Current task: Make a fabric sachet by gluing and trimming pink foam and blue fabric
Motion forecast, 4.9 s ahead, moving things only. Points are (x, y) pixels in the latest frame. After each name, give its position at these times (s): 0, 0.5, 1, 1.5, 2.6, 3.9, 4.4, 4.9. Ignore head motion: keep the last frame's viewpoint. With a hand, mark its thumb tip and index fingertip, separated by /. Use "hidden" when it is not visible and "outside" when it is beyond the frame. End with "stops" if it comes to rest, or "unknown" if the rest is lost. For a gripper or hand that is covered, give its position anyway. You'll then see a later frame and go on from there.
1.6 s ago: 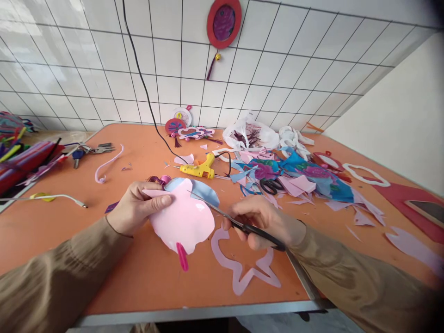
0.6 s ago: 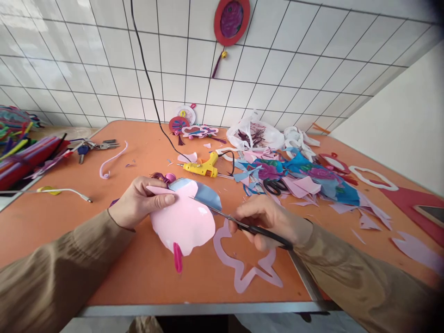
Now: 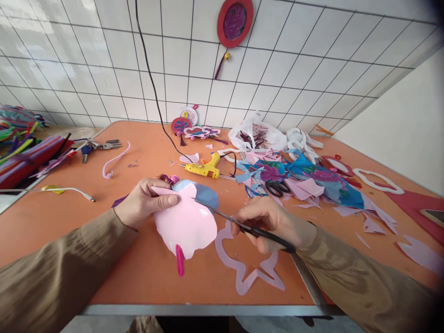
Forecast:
pink foam and blue fabric sachet: (185, 221) (184, 222) (184, 223) (186, 225) (184, 210) (198, 210) (211, 211) (214, 216)
black-handled scissors: (244, 227) (243, 226) (242, 227) (244, 229) (247, 216) (238, 204) (245, 209) (253, 215)
left hand: (181, 197)/(152, 205) (179, 197)/(151, 205) (179, 197)/(163, 207) (182, 199)/(167, 210) (179, 190)/(172, 200) (188, 185)/(172, 208) (196, 184)/(177, 210) (200, 188)/(184, 212)
right hand: (254, 261)/(236, 239) (254, 257)/(236, 239) (245, 259)/(234, 241) (248, 254)/(237, 243) (281, 235)/(241, 233) (263, 210)/(227, 222) unknown

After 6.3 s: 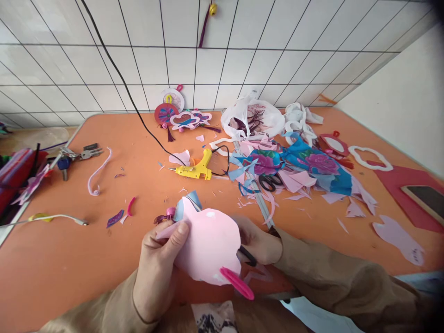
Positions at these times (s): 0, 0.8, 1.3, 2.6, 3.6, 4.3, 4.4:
pink foam and blue fabric sachet: (207, 242) (208, 244) (207, 243) (166, 236) (154, 222) (167, 200) (167, 200)
black-handled scissors: (242, 251) (241, 253) (240, 254) (275, 210) (248, 207) (215, 179) (213, 178)
left hand: (186, 221)/(182, 243) (186, 222)/(182, 243) (185, 221)/(179, 243) (177, 211)/(159, 221) (170, 206)/(151, 193) (175, 178)/(156, 189) (175, 178)/(162, 188)

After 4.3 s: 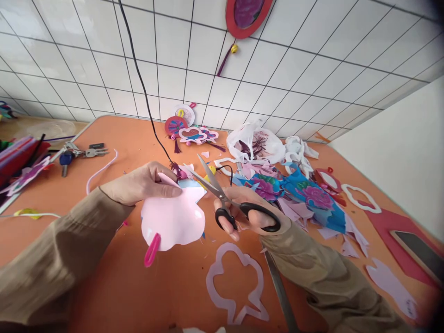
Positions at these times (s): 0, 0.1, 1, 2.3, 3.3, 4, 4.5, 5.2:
pink foam and blue fabric sachet: (173, 215) (174, 215) (193, 203) (195, 204) (183, 202) (164, 224) (159, 223) (165, 225)
black-handled scissors: (228, 202) (226, 201) hidden (228, 194) (234, 182) (255, 207) (244, 210) (231, 213)
left hand: (184, 193)/(164, 202) (184, 193)/(169, 201) (191, 177)/(169, 193) (194, 179)/(170, 195) (186, 180)/(154, 190) (180, 195)/(162, 204) (176, 200)/(157, 207) (179, 208)/(158, 206)

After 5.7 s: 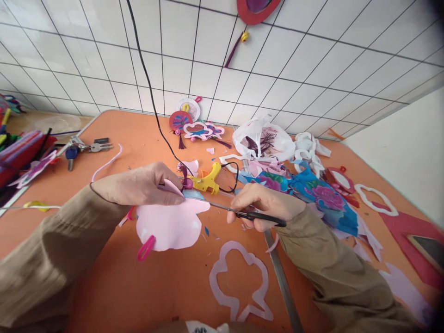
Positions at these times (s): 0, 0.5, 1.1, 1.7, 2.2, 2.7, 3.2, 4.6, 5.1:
left hand: (185, 204)/(161, 202) (184, 206)/(159, 200) (185, 210)/(158, 203) (185, 209)/(158, 203) (183, 207)/(157, 200) (184, 206)/(159, 202) (182, 210)/(158, 203) (185, 214)/(162, 207) (185, 215)/(159, 205)
right hand: (247, 232)/(229, 224) (248, 235)/(230, 225) (253, 243)/(232, 228) (247, 231)/(235, 229) (259, 229)/(236, 230) (245, 227)/(233, 228) (238, 230)/(234, 229) (245, 233)/(232, 229) (248, 241)/(231, 229)

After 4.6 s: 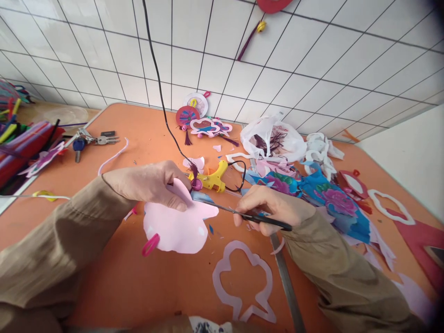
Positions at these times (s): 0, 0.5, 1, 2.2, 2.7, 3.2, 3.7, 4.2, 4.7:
pink foam and blue fabric sachet: (178, 222) (177, 222) (178, 223) (205, 184) (206, 183) (201, 181) (204, 185) (209, 194) (214, 191)
black-handled scissors: (244, 216) (242, 217) (243, 218) (252, 209) (254, 206) (269, 199) (269, 177) (262, 173) (271, 200)
left hand: (192, 212)/(169, 203) (192, 213)/(166, 201) (191, 212)/(171, 209) (201, 184)/(218, 182) (199, 180)/(213, 181) (199, 174)/(200, 175) (202, 176)/(205, 177) (208, 189)/(211, 190) (213, 194)/(235, 196)
right hand: (254, 234)/(238, 228) (257, 243)/(237, 229) (252, 236)/(238, 230) (249, 230)/(246, 218) (252, 225)/(253, 215) (266, 224)/(251, 202) (280, 200)/(251, 185) (258, 197)/(238, 172) (246, 209)/(251, 165)

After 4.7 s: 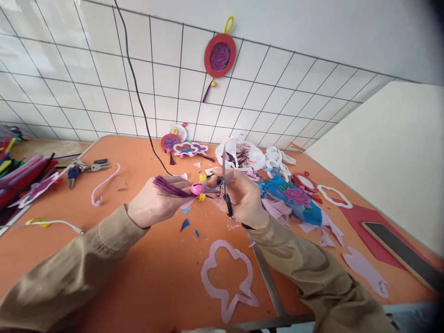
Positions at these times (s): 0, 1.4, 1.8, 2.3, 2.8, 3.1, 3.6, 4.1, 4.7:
pink foam and blue fabric sachet: (191, 191) (195, 196) (183, 189) (170, 180) (182, 184) (190, 191) (193, 192) stops
black-handled scissors: (226, 191) (239, 179) (240, 183) (210, 200) (210, 198) (214, 200) stops
left hand: (191, 194)/(206, 194) (197, 188)/(197, 194) (181, 174)/(178, 185) (164, 163)/(165, 170) (177, 170)/(178, 166) (186, 177)/(186, 169) (188, 178)/(190, 172) stops
right hand: (211, 199)/(212, 171) (215, 193)/(222, 179) (252, 207)/(224, 190) (228, 219)/(198, 208) (221, 219)/(199, 208) (219, 218)/(201, 212) (220, 219)/(196, 206) (216, 216)/(196, 206) (216, 216)/(205, 213)

